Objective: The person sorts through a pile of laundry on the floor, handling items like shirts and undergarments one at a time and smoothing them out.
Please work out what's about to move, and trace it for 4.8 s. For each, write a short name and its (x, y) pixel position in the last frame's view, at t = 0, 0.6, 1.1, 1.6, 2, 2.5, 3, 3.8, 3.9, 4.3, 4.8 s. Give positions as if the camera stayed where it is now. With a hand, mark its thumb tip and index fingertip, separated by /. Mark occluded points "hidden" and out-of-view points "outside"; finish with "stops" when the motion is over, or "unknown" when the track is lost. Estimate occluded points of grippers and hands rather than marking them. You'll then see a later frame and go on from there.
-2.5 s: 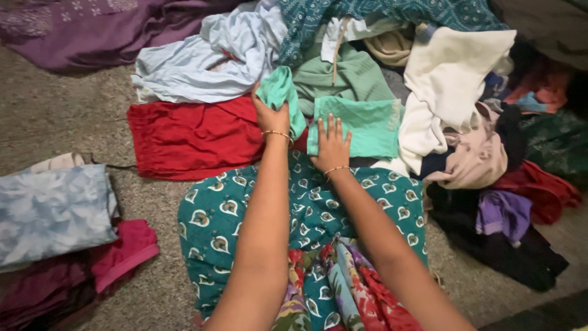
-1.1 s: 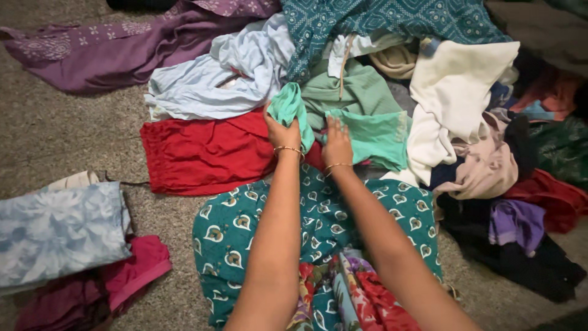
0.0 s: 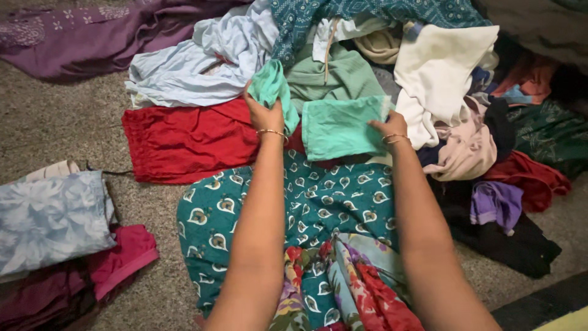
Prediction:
mint green top with pink trim: (272, 88) (269, 76) (352, 94) (373, 100) (367, 97) (383, 98) (367, 88) (386, 134) (416, 81) stops
folded mint green shorts: (345, 128) (398, 60) (377, 108) (447, 111) (443, 117) (449, 117) (384, 96) (372, 103) (366, 101) (366, 97) (354, 101)
left hand: (278, 96)/(248, 81) (271, 83)/(241, 59) (340, 121)/(332, 77) (377, 127)/(381, 115) (377, 129)/(368, 120) (362, 111)/(367, 107) (361, 121)/(362, 90) (349, 111)/(355, 89) (358, 115)/(364, 92) (365, 112)/(369, 96) (369, 114)/(374, 99)
right hand: (369, 123)/(378, 117) (390, 102)/(388, 84) (346, 138)/(347, 111) (458, 124)/(446, 108) (454, 129)/(447, 115) (452, 125)/(450, 119) (387, 125)/(385, 104) (378, 131)/(361, 122) (370, 133)/(357, 122) (349, 140)/(345, 112) (339, 136)/(334, 127)

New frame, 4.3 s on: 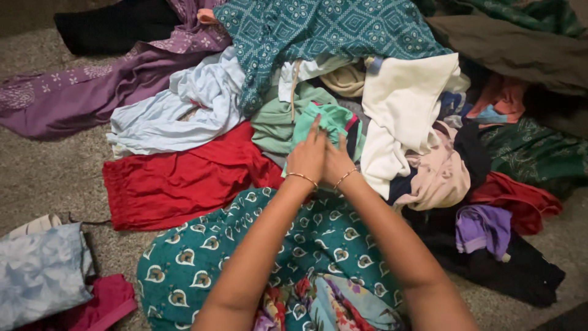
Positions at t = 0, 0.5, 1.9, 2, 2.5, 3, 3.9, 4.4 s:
folded mint green shorts: (322, 131) (316, 133) (322, 138) (323, 138) (326, 143) (323, 143) (325, 143) (328, 147)
left hand: (320, 147)/(323, 131) (325, 147)/(330, 133) (342, 189)/(328, 143) (338, 196)/(324, 144) (313, 190)/(317, 150) (320, 195)/(327, 155) (310, 185)/(309, 144) (304, 174)/(306, 146)
right hand: (310, 173)/(305, 145) (309, 166)/(304, 157) (340, 155)/(350, 133) (336, 154)/(346, 131) (334, 161)/(336, 149) (343, 145)/(335, 138) (326, 159)/(328, 143) (352, 141)/(351, 134)

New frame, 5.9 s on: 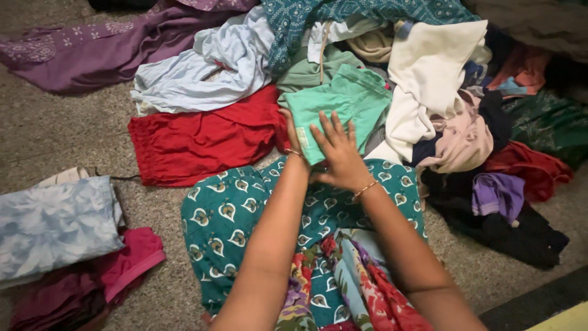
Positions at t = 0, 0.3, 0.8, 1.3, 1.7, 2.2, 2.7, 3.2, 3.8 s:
mint green top with pink trim: (363, 90) (363, 90) (350, 105) (325, 98) (323, 96) (321, 98) (349, 111) (359, 120) (360, 113)
folded mint green shorts: (326, 120) (341, 120) (438, 113) (431, 105) (410, 96) (385, 86) hidden hidden hidden
left hand: (279, 111)/(307, 96) (312, 110)/(339, 107) (347, 151)/(357, 130) (268, 91)/(281, 90) (265, 103)/(276, 100) (270, 99)/(282, 96) (357, 135)/(357, 124) (357, 128)/(364, 106) (350, 103)/(331, 85)
right hand: (308, 177)/(313, 125) (354, 139)/(350, 117) (462, 126)/(450, 110) (424, 126)/(427, 116) (330, 132)/(325, 107) (369, 121)/(376, 94) (373, 112)/(370, 107) (398, 107)/(399, 100) (342, 126)/(368, 93)

